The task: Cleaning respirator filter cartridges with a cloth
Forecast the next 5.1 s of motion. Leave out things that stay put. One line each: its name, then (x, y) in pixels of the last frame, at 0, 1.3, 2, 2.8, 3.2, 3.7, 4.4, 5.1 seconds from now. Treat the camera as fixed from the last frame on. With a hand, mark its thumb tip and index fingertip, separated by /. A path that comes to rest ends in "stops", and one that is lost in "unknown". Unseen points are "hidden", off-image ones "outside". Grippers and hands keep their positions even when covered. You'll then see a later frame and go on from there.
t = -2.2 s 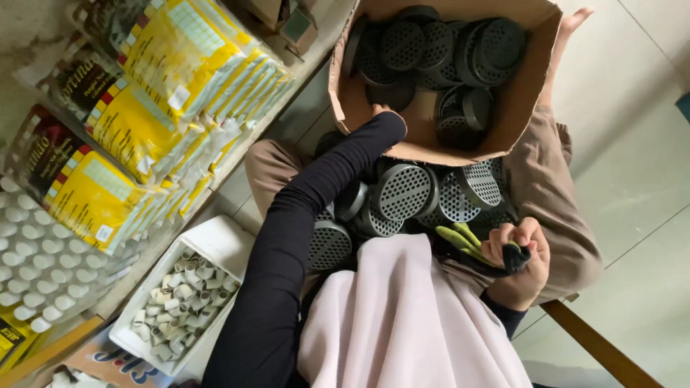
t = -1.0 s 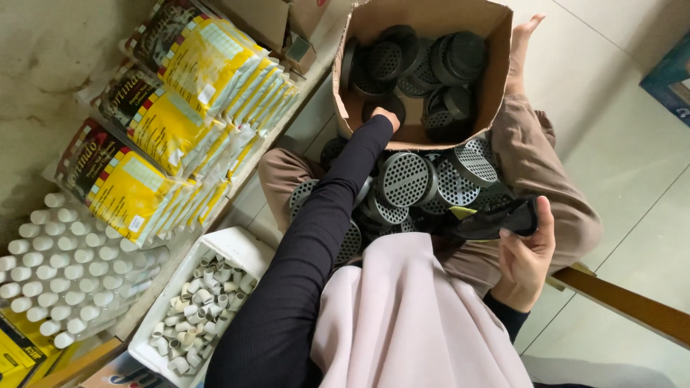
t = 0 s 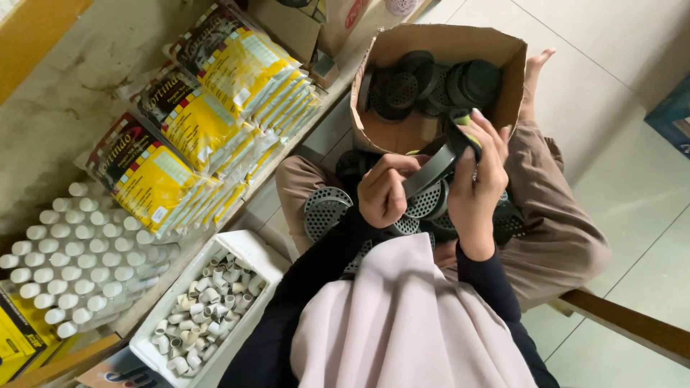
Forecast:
green and black cloth: (464, 131) (427, 179) (426, 142) (429, 155) (483, 175) (444, 159) (413, 186) (379, 203)
grey perforated filter cartridge: (429, 172) (400, 119) (394, 157) (405, 142) (448, 139) (403, 174) (379, 153) (409, 159)
left hand: (396, 183)/(411, 188) (403, 170)/(400, 162) (373, 196)/(390, 193) (374, 175)/(388, 169) (433, 240)/(458, 182) (360, 173)/(381, 120) (340, 164)/(365, 101) (361, 163)/(407, 110)
right hand: (473, 148)/(459, 129) (427, 228)/(416, 162) (437, 190)/(419, 110) (391, 229)/(403, 157) (472, 177)/(507, 151) (441, 166)/(464, 126) (383, 250)/(399, 166) (384, 253)/(400, 164)

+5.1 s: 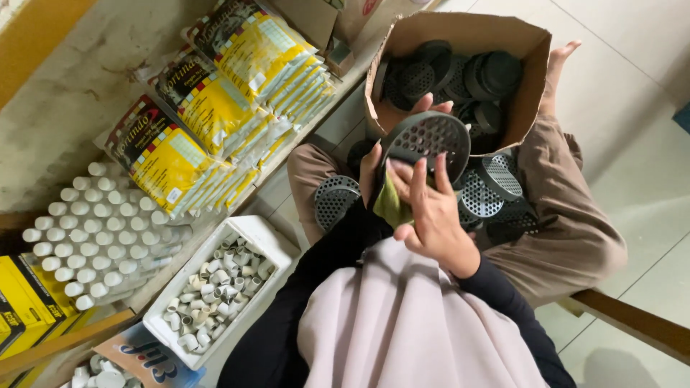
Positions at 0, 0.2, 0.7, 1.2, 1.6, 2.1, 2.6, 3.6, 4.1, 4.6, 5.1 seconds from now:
green and black cloth: (392, 196) (419, 184) (434, 223) (403, 216) (412, 235) (489, 243) (484, 201) (500, 203) (464, 198) (450, 194) (441, 199)
grey perforated filter cartridge: (425, 153) (406, 158) (437, 172) (354, 223) (369, 241) (366, 247) (366, 247) (366, 247) hidden hidden hidden
grey perforated filter cartridge: (416, 80) (416, 80) (416, 80) (416, 80) (416, 80) (416, 80) (419, 80) (490, 191) (443, 212) (442, 191) (458, 179)
left hand: (376, 155)/(426, 104) (369, 169)/(398, 107) (429, 197)/(454, 134) (350, 208)/(351, 189) (368, 235)/(370, 219) (411, 175)/(412, 173) (428, 119)/(426, 66) (470, 218)/(513, 155) (431, 231)/(469, 170) (452, 198)/(455, 162) (439, 199)/(443, 167)
right hand: (395, 245)/(415, 158) (392, 197)/(433, 126) (458, 197)/(480, 149) (375, 227)/(374, 200) (427, 243)/(419, 226) (509, 233)/(503, 227) (510, 218)/(500, 178) (504, 215)/(488, 213) (453, 228)/(440, 216) (476, 172)/(465, 164) (471, 173)/(472, 168)

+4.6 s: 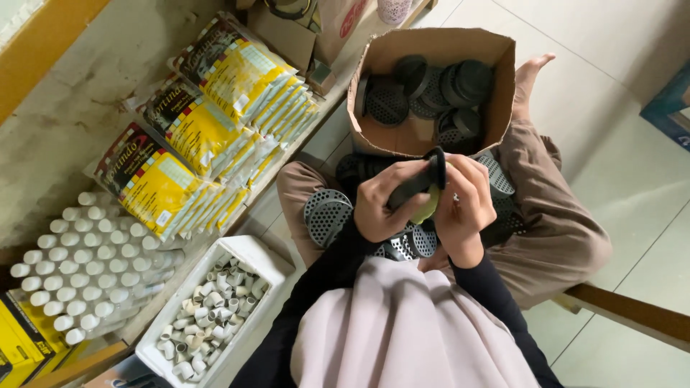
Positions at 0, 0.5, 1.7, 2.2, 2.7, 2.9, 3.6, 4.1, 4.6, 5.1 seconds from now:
green and black cloth: (429, 192) (424, 200) (401, 163) (402, 187) (424, 206) (430, 182) (405, 166) (407, 178) (407, 177) (399, 242)
grey perforated filter cartridge: (414, 185) (425, 175) (383, 170) (379, 185) (407, 184) (435, 207) (387, 151) (412, 165) (392, 186) (398, 199)
left hand: (432, 196)/(432, 161) (418, 198)/(420, 167) (355, 190)/(369, 161) (348, 216)/(395, 131) (353, 207)/(403, 142) (348, 177)/(400, 140) (362, 153)/(371, 108) (373, 171)/(416, 130) (359, 185)/(394, 148) (367, 206)/(367, 175)
right hand: (452, 169)/(441, 161) (451, 172)/(452, 167) (389, 208)/(377, 151) (378, 232)/(397, 174) (405, 209)/(428, 161) (426, 169)/(426, 151) (389, 207)/(381, 182) (399, 232)/(402, 179) (388, 219)/(405, 175) (431, 224)/(437, 216)

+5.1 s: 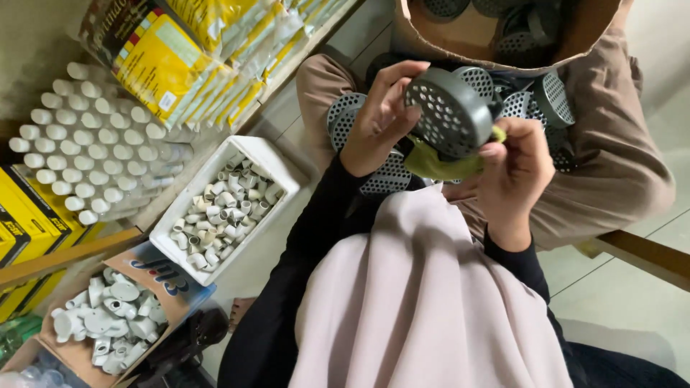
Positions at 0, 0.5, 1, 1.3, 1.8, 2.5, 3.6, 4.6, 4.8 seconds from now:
green and black cloth: (444, 162) (441, 219) (469, 199) (479, 193) (470, 192) (472, 193) (495, 72) (485, 130) (442, 155)
grey perforated filter cartridge: (447, 111) (399, 155) (416, 185) stops
grey perforated filter cartridge: (542, 24) (542, 24) (542, 24) (542, 24) (538, 31) (521, 16) (460, 101) (455, 112) (452, 93)
left hand: (415, 112)/(422, 70) (389, 155)/(379, 138) (395, 120)/(392, 107) (477, 63)/(483, 51) (535, 32)/(512, 16) (517, 24)/(515, 9) (452, 122)/(461, 112) (456, 99)/(471, 77) (416, 54)/(447, 43)
right hand: (493, 144)/(497, 136) (422, 177)/(418, 160) (487, 197)/(492, 159) (506, 182)/(508, 159) (491, 179)/(493, 165) (497, 175)/(503, 166) (480, 117)/(448, 103) (474, 150)/(489, 110) (445, 147)/(475, 139)

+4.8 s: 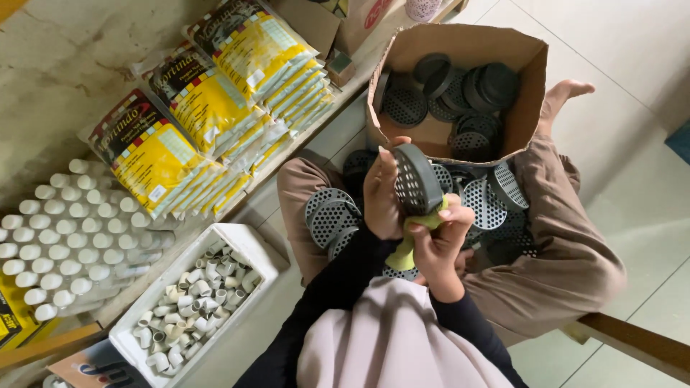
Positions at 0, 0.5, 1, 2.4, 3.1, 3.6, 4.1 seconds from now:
green and black cloth: (416, 233) (421, 198) (403, 209) (403, 196) (411, 191) (385, 247) (396, 249)
grey perforated filter cartridge: (416, 179) (421, 183) (414, 190) (416, 167) (398, 189) (356, 210) (369, 236)
left hand: (384, 150)/(409, 141) (386, 188)/(423, 145) (369, 185)/(416, 141) (379, 184)/(406, 184) (373, 198)/(393, 221) (321, 201)/(337, 191) (354, 226)/(347, 221)
right hand: (418, 226)/(444, 218) (420, 221)/(423, 182) (405, 221)/(424, 183) (403, 225)/(401, 177) (421, 192)/(419, 150) (388, 239)/(385, 215) (406, 237)/(403, 216)

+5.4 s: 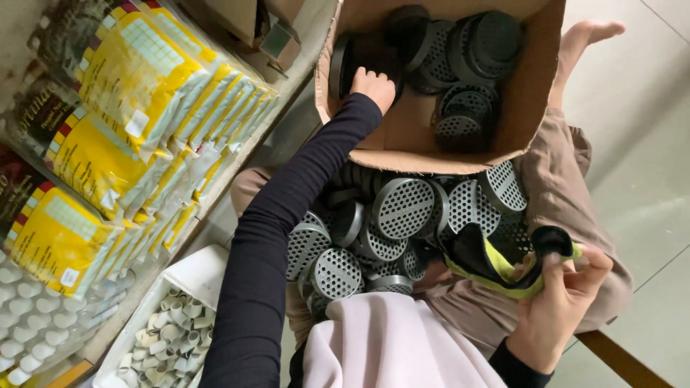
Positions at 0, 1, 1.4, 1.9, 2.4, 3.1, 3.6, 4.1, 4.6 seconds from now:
green and black cloth: (507, 264) (418, 289) (374, 343) (385, 289) (409, 285) (370, 296) (371, 323) (371, 324) (380, 289)
grey perforated filter cartridge: (374, 67) (387, 358) (353, 338) (351, 366) (346, 338) (393, 262) (350, 336) (364, 308) (355, 328)
left hand: (386, 86)/(386, 89) (352, 316)/(378, 297) (348, 301)/(374, 296) (298, 347)/(336, 317) (314, 358)/(311, 313) (377, 233)/(364, 171) (335, 300)/(375, 249) (367, 280)/(364, 190) (298, 304)/(347, 220)
right hand: (550, 252)/(578, 257) (457, 328)/(429, 268) outside/(360, 329) (428, 252)/(414, 221) (427, 278)/(428, 245) (392, 281)/(407, 277) (374, 320)/(401, 291) (373, 346)/(387, 292) (366, 333)/(390, 255)

